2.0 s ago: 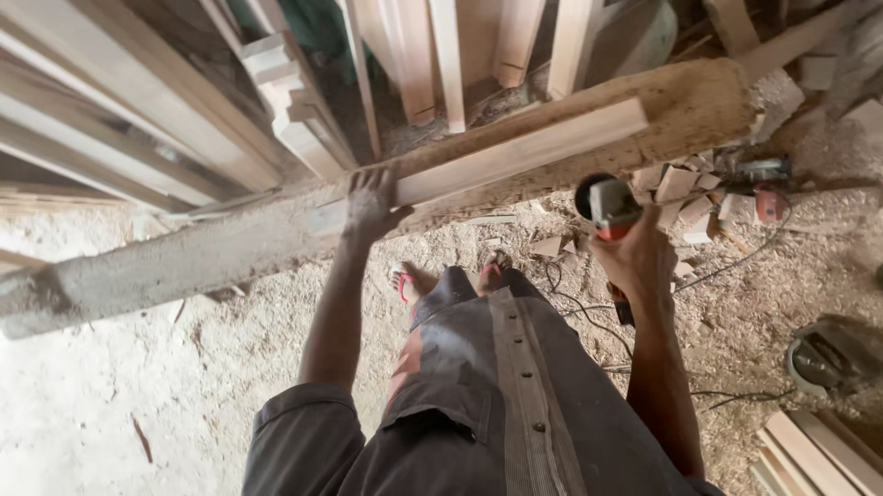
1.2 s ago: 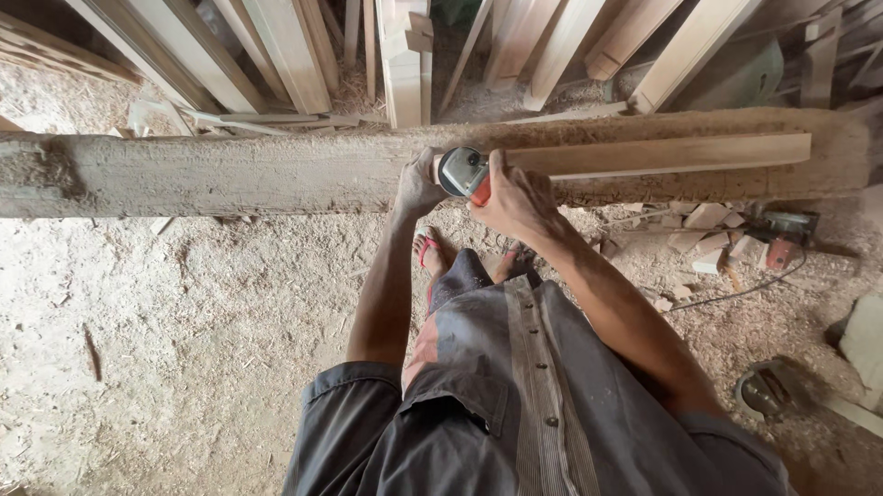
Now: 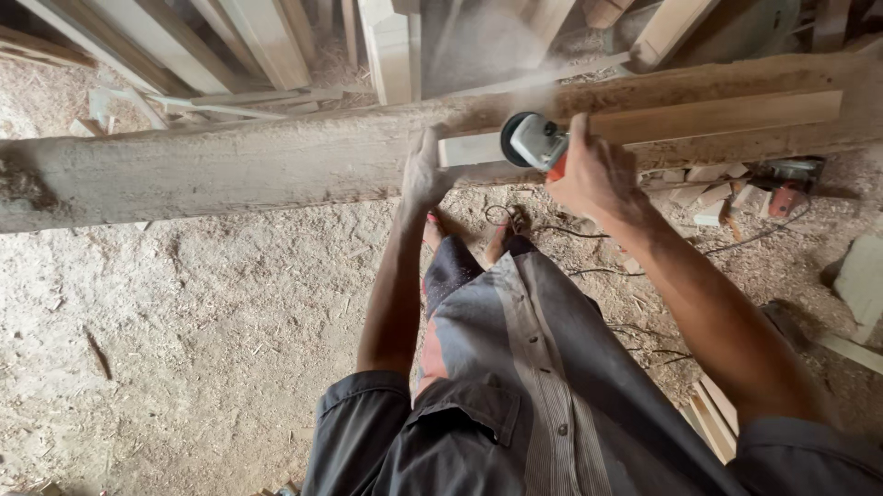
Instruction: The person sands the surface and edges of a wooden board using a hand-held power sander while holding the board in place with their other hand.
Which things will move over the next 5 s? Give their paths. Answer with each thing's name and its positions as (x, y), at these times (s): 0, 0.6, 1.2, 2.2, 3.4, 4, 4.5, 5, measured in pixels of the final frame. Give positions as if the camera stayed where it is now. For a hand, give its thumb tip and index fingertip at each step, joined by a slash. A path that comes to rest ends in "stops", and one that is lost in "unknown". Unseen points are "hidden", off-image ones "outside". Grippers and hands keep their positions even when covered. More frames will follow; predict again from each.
red and silver power sander: (541, 145) (679, 132) (825, 124) (560, 128) (767, 299) (768, 301) (752, 319) (747, 350)
pale notched wooden board: (642, 127) (616, 135) (625, 137) (634, 115) (606, 136) (535, 57) outside outside
wide grooved wooden board: (607, 11) (607, 11) (607, 11) (607, 11) (607, 11) (607, 11) (607, 11) outside
left hand: (466, 165)/(446, 127) (469, 166)/(441, 137) (475, 166)/(446, 140) (470, 158)/(440, 126) (601, 208)/(592, 192) (553, 25)/(538, 47) outside outside
right hand: (554, 180)/(581, 120) (685, 173)/(733, 116) (802, 166)/outside (578, 156)/(601, 103) (749, 297)/(789, 304) (754, 290)/(790, 312) (739, 310)/(786, 337) (715, 321)/(748, 360)

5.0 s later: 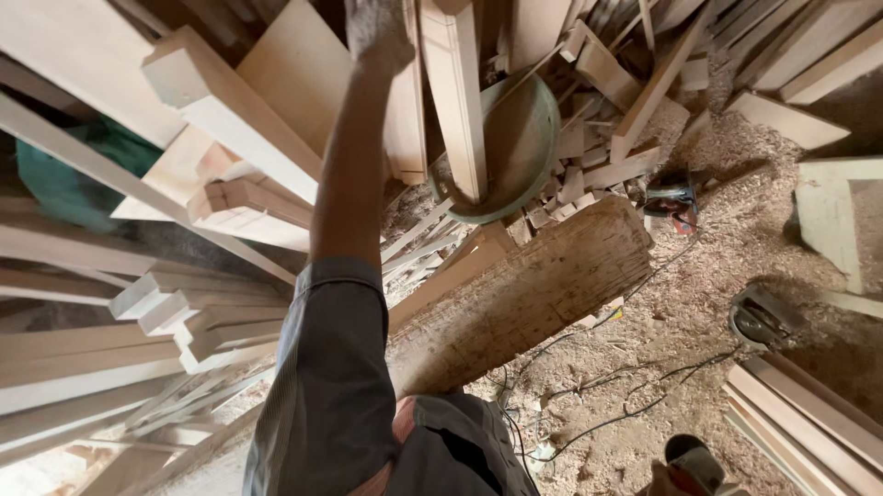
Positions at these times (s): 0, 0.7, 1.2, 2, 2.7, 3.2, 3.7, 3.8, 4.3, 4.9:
red and silver power sander: (693, 466) (657, 448) (673, 463) (637, 423) (312, 456) (287, 457) (382, 391) (414, 372) (520, 313) (373, 397)
wide grooved wooden board: (404, 96) (383, 167) (365, 239) (412, 269) (446, 281) (446, 291) (440, 299) (439, 299) (448, 289) (450, 294)
left hand: (411, 40)/outside (395, 209)/(398, 157) (342, 294)/(327, 257) (318, 429)/(311, 399) (305, 448)/(266, 425) (301, 449)/(270, 431) (291, 450)/(262, 443) (288, 452)/(260, 447) (291, 454)/(261, 444) (295, 443)/(264, 433)
right hand: (646, 439)/(702, 475) (634, 440)/(685, 475) (650, 454)/(712, 487) (607, 430)/(672, 413) (322, 482)/(322, 427) (314, 473)/(293, 426) (399, 415)/(399, 373) (427, 400)/(434, 354) (513, 348)/(545, 292) (398, 421)/(383, 371)

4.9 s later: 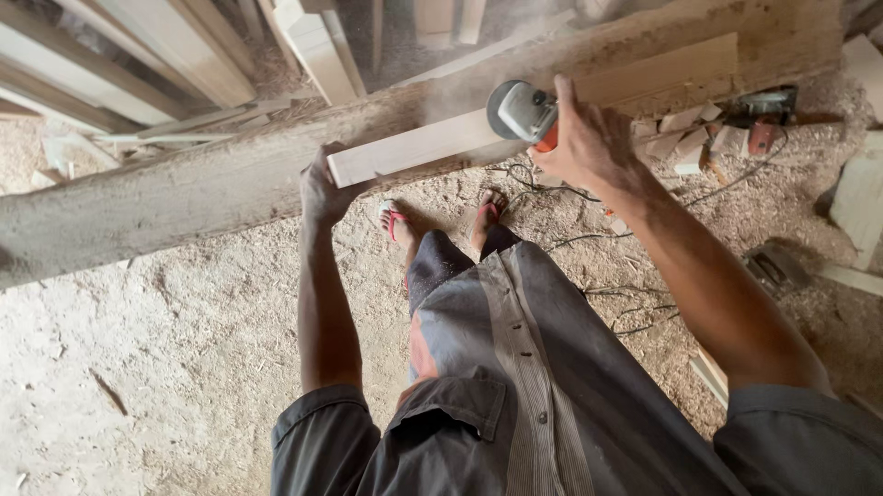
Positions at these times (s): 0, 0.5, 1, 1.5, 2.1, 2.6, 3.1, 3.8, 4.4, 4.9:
red and silver power sander: (528, 116) (388, 159) (682, 236) (635, 215) (402, 203) (526, 164) (732, 106) (532, 168) (388, 207) (453, 139)
wide grooved wooden board: (538, 116) (532, 111) (499, 152) (577, 122) (559, 95) (576, 96) (585, 97) (593, 94) (584, 94) (584, 94)
left hand: (375, 176)/(343, 152) (375, 175)/(344, 144) (340, 238)/(353, 215) (387, 163)/(363, 140) (394, 132)/(382, 123) (379, 131)/(377, 124) (366, 144)/(354, 140) (377, 144)/(369, 138) (353, 119)/(364, 114) (346, 162)/(353, 154)
right hand: (538, 155)/(567, 78) (423, 184)/(415, 120) (651, 248)/(720, 223) (615, 231)/(663, 208) (405, 230)/(426, 183) (525, 193)/(557, 145) (712, 139)/(765, 98) (537, 197)/(563, 151) (403, 234)/(415, 186) (460, 169)/(483, 121)

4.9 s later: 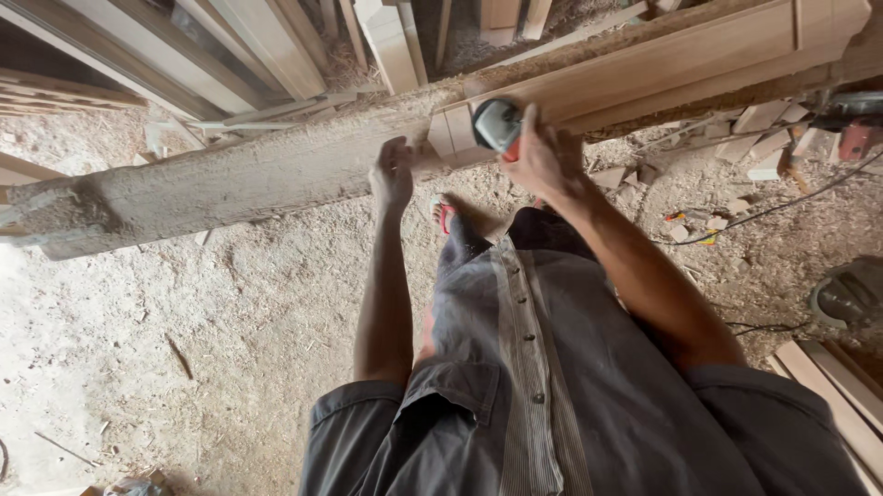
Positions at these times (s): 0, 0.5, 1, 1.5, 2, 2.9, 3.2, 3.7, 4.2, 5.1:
red and silver power sander: (501, 130) (658, 95) (445, 130) (556, 82) (665, 60) (852, 33) (732, 44) (517, 82) (543, 113) (840, 42)
wide grooved wooden board: (642, 76) (606, 97) (606, 75) (610, 77) (603, 90) (634, 89) (618, 89) (633, 67) (639, 78) (639, 80)
left hand: (395, 149)/(401, 142) (404, 146)/(412, 146) (366, 173)/(373, 168) (432, 126)/(412, 108) (433, 111)/(409, 111) (448, 114)/(414, 117) (444, 108)/(417, 112) (377, 117)/(387, 104) (432, 93)/(427, 94) (477, 98)/(451, 108)
right hand: (505, 160)/(533, 113) (631, 131)/(690, 88) (468, 154)/(474, 106) (570, 124)/(599, 51) (668, 106)/(717, 35) (823, 83)/outside (730, 91)/(783, 32) (540, 116)/(553, 59) (565, 142)/(578, 97) (810, 85)/outside

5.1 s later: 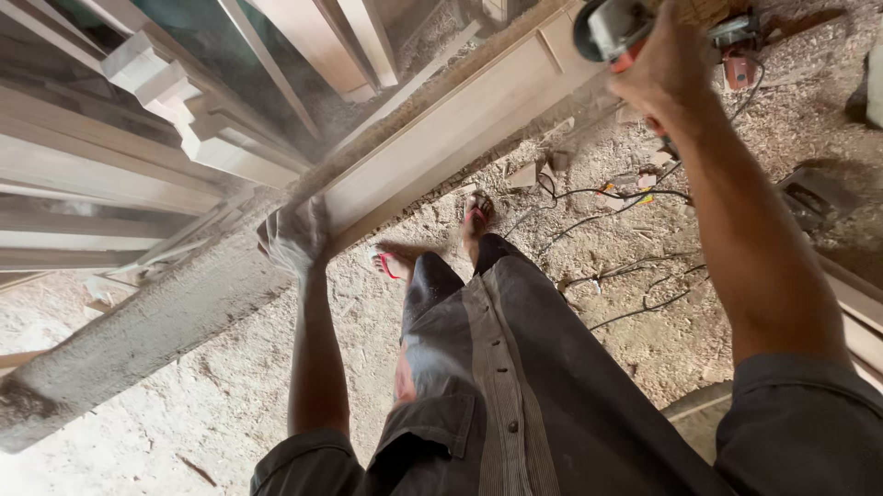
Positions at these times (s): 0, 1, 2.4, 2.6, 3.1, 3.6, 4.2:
red and silver power sander: (618, 33) (622, 211) (486, 191) (382, 217) (298, 230) (395, 173) (325, 193)
wide grooved wooden board: (448, 131) (469, 116) (453, 144) (455, 134) (474, 113) (479, 114) (476, 101)
left hand: (314, 193)/(302, 205) (453, 179)/(416, 122) (318, 258)/(258, 224) (322, 252)/(273, 220) (331, 228)/(294, 202) (332, 227)/(303, 208) (321, 213)/(295, 196)
right hand: (611, 78)/(659, 5) (606, 239)/(653, 220) (490, 225)/(521, 167) (392, 249)/(410, 192) (319, 257)/(320, 198) (408, 209)/(423, 147) (356, 218)/(338, 144)

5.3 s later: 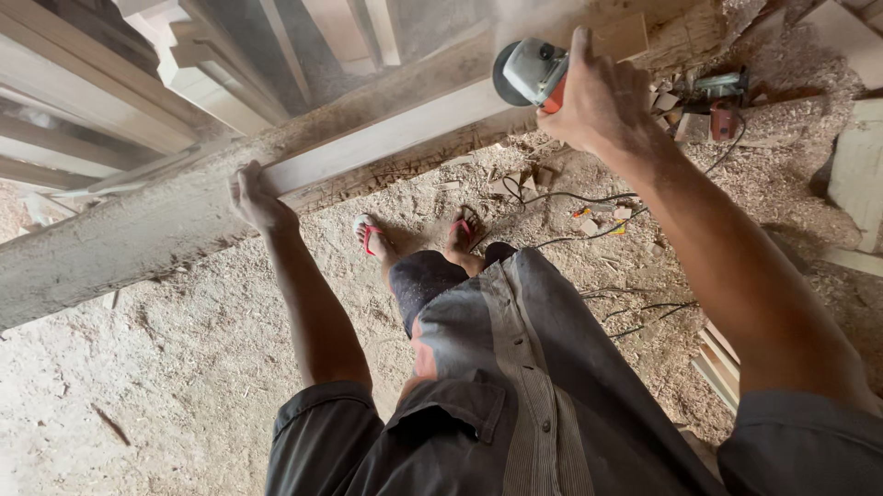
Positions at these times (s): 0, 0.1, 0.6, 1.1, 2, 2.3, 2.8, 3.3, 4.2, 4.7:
red and silver power sander: (535, 76) (556, 74) (669, 47) (538, 64) (342, 161) (591, 199) (655, 342) (665, 351) (703, 304) (657, 371)
wide grooved wooden board: (455, 110) (457, 113) (472, 109) (454, 107) (480, 67) (480, 67) (435, 89) outside outside outside
left hand: (253, 167)/(253, 180) (255, 169)/(254, 179) (257, 172)/(254, 178) (260, 160)/(259, 174) (243, 259)/(257, 243) (307, 272)/(313, 268) (497, 126)/(496, 86) outside outside outside
right hand: (546, 122)/(585, 42) (566, 120)/(610, 37) (652, 98)/outside (557, 111)/(585, 23) (371, 194)/(381, 121) (569, 226)/(635, 196) (636, 342)/(679, 353) (651, 340)/(688, 365) (687, 288)/(731, 325) (637, 348)/(661, 385)

